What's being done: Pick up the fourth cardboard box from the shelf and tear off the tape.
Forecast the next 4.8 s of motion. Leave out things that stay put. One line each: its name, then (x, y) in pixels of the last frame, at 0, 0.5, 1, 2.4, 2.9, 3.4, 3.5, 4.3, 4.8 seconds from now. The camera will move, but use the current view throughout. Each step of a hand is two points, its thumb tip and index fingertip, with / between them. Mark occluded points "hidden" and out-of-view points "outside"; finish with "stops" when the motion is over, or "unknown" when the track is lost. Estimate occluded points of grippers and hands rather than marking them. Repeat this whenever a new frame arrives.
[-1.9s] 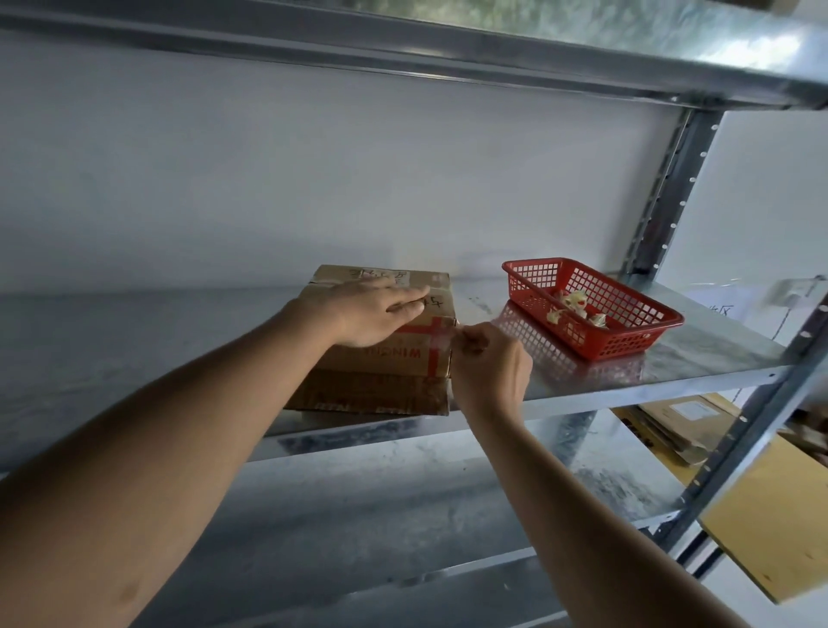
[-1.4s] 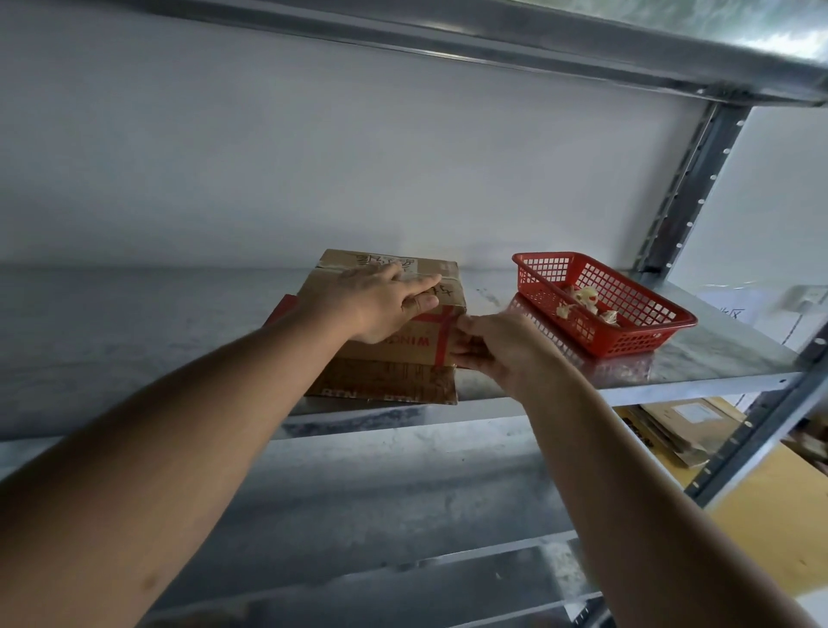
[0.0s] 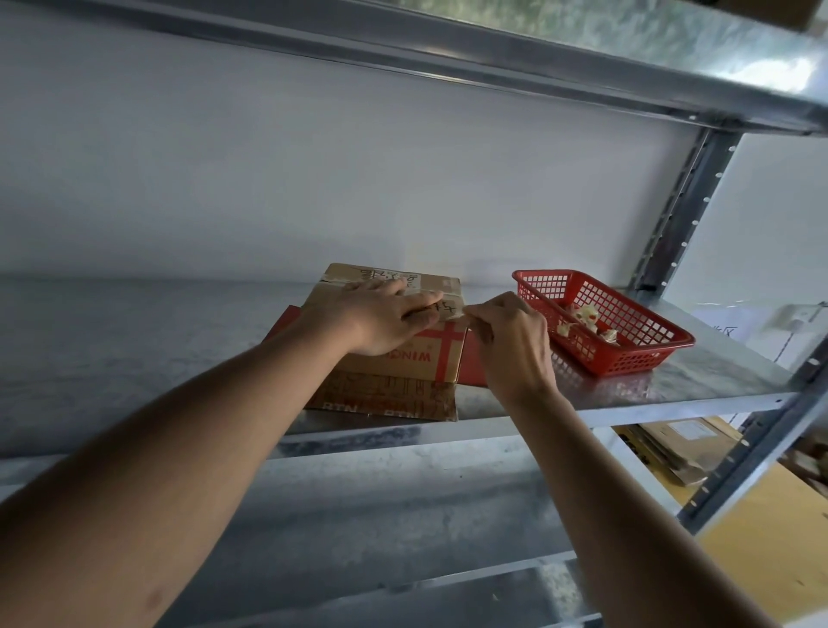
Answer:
left hand: (437, 310)/(440, 286) (435, 312)/(438, 289) (421, 299)/(430, 294) (434, 297)/(422, 290) (431, 304)/(432, 296) (434, 308)/(437, 304) (429, 308)/(433, 303) stops
right hand: (482, 322)/(469, 315) (470, 313)/(469, 287) (462, 304)/(458, 307) (449, 323)/(436, 311) (468, 295)/(463, 288) (461, 296)/(436, 293) (460, 300)/(433, 295) (509, 294)/(504, 293) (471, 304)/(474, 295)

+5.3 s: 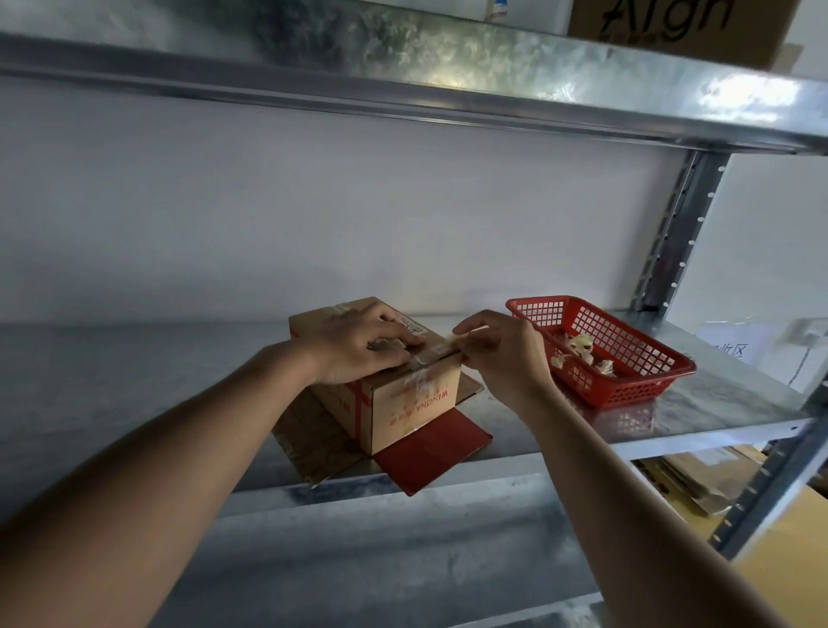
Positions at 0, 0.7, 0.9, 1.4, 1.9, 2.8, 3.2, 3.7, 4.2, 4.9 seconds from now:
small cardboard box with red stripes: (376, 374) (432, 375) (467, 376) (507, 377) (514, 379) (491, 384) (463, 384) (430, 384) (383, 372) (374, 377)
scrap of clear packing tape: (453, 342) (503, 324) (547, 323) (573, 343) (581, 359) hidden hidden hidden hidden hidden
left hand: (417, 350)/(426, 346) (476, 371)/(473, 349) (507, 368)/(504, 347) (537, 371)/(545, 350) (535, 368)/(558, 348) (514, 378)/(502, 342) (509, 374)/(462, 335) (423, 346)/(424, 338) (365, 348)/(386, 338) (355, 355)/(374, 344)
right hand: (464, 345)/(458, 338) (501, 327)/(507, 296) (537, 324)/(542, 310) (581, 341)/(587, 348) (579, 348)/(581, 337) (536, 370)/(520, 346) (509, 361)/(497, 341) (453, 407)/(455, 351) (445, 315)/(436, 324) (372, 365)/(371, 343)

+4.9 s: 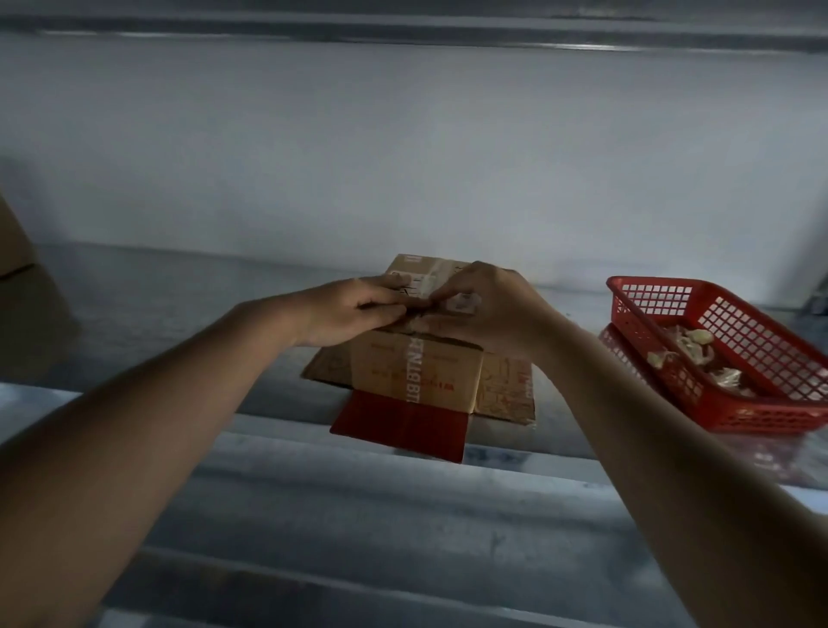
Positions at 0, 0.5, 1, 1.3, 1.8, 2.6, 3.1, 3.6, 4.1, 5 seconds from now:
small cardboard box with red stripes: (420, 337) (416, 329) (408, 329) (405, 324) (398, 333) stops
left hand: (404, 311)/(429, 303) (421, 342)/(413, 294) (437, 314)/(422, 279) (438, 315)/(426, 277) (443, 312)/(421, 294) (429, 294)/(411, 295) (430, 299)/(418, 295) (430, 299)/(418, 295) (431, 297)/(412, 295) (428, 301)/(422, 298)
right hand: (414, 323)/(424, 302) (464, 319)/(461, 300) (454, 333)/(462, 316) (464, 325)/(463, 311) (459, 310)/(462, 294) (463, 317)/(458, 316) (464, 325)/(464, 323) (476, 312)/(472, 304) (474, 328)/(468, 321) (455, 315)/(457, 310)

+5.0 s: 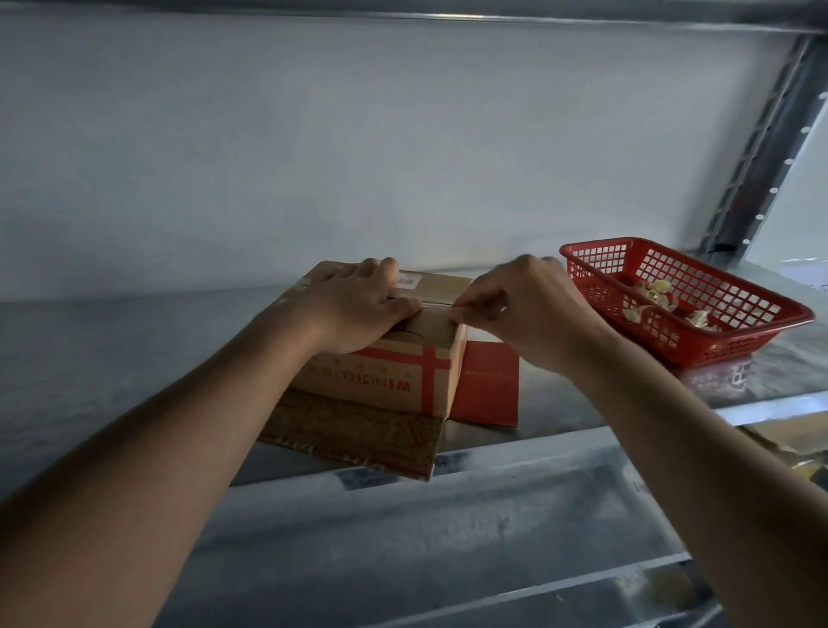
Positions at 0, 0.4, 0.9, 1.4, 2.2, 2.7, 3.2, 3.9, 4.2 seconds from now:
right hand: (454, 312)/(452, 305) (450, 315)/(454, 312) (456, 299)/(464, 299) (462, 303)/(466, 301) (473, 313)/(471, 328) (470, 318)/(464, 314) (468, 311)/(464, 316) (470, 321)/(458, 314) (479, 323)/(472, 322)

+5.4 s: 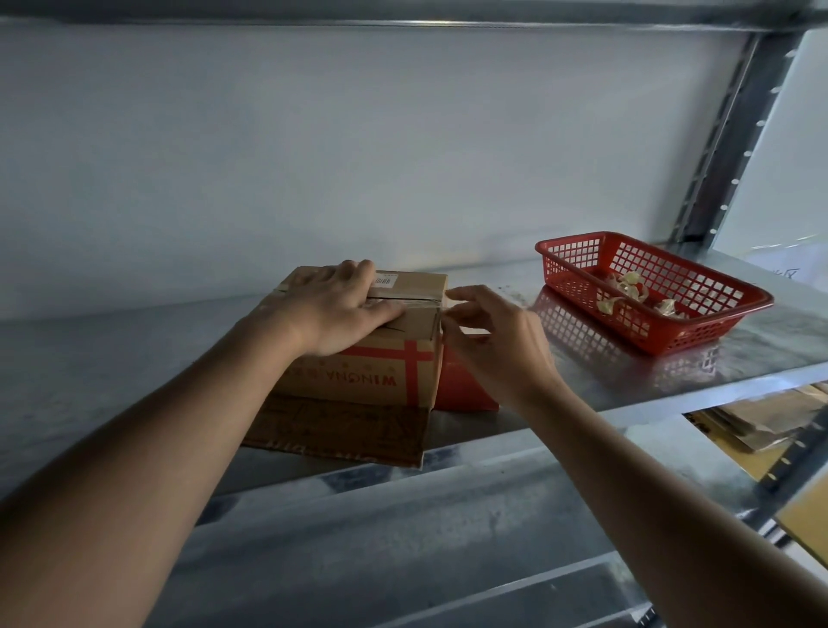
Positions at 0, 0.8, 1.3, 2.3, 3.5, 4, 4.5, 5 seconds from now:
small cardboard box with red stripes: (357, 341) (359, 342) (367, 338) (384, 330) (361, 367) (366, 367) (367, 362) (372, 360)
left hand: (400, 297)/(369, 294) (402, 298)/(394, 290) unknown
right hand: (445, 321)/(444, 301) (476, 296)/(478, 306) (425, 257)/(414, 269) (435, 272)/(433, 279) (371, 317)/(346, 318) (359, 341)/(336, 315) (384, 277)/(390, 280) (381, 286)/(357, 269)

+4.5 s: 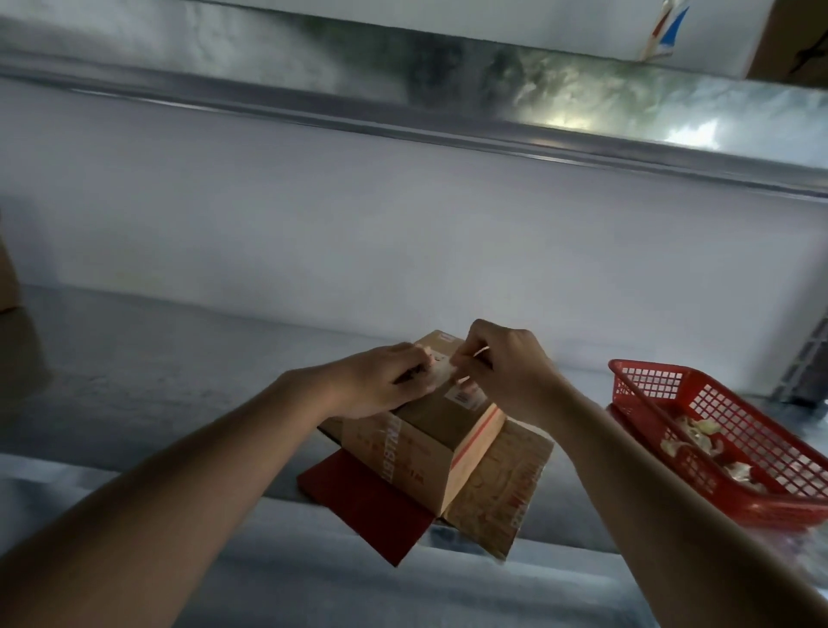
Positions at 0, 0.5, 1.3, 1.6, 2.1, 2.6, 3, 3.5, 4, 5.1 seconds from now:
small cardboard box with red stripes: (422, 425) (426, 425) (440, 429) (451, 427) (447, 428) (444, 429) (447, 428) (447, 427) (453, 428) (431, 421)
left hand: (439, 379)/(437, 373) (435, 383)/(425, 365) (478, 412)/(427, 355) (468, 420)/(429, 358) (474, 417)/(444, 365) (469, 420)/(429, 358) (472, 419)/(430, 357) (472, 421)/(431, 356) (469, 422)/(457, 361) (474, 435)/(484, 370)
right hand: (457, 355)/(461, 360) (452, 362)/(437, 342) (449, 372)/(452, 365) (484, 344)/(494, 337) (453, 378)/(443, 376) (472, 359)/(464, 352) (491, 343)/(475, 339) (469, 362)/(467, 360) (515, 348)/(524, 350) (486, 360)/(478, 360)

